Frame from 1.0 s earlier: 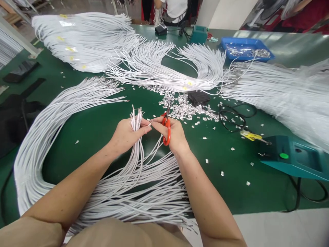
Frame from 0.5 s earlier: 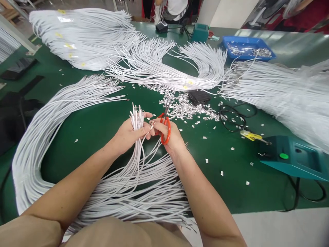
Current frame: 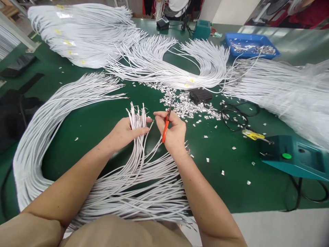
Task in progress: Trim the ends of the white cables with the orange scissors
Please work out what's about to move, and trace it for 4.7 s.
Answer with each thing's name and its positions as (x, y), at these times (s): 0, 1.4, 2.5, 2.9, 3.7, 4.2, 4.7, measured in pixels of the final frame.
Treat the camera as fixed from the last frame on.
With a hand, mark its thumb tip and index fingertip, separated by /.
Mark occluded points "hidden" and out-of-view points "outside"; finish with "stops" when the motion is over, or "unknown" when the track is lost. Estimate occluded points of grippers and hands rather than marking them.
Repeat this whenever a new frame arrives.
orange-handled scissors: (167, 121) (156, 126) (168, 123) (168, 124) (167, 123) (170, 121) (164, 125)
left hand: (150, 128)/(150, 120) (149, 122)/(142, 121) (150, 125)/(144, 123) (149, 125)/(144, 122) (153, 125)/(145, 125) (151, 126)/(150, 118) (151, 125)/(142, 119)
right hand: (158, 116)/(155, 114) (153, 126)/(158, 132) (153, 118)/(151, 118) (153, 118)/(152, 119) (154, 119)/(152, 120) (159, 114)/(156, 113) (153, 121)/(153, 122)

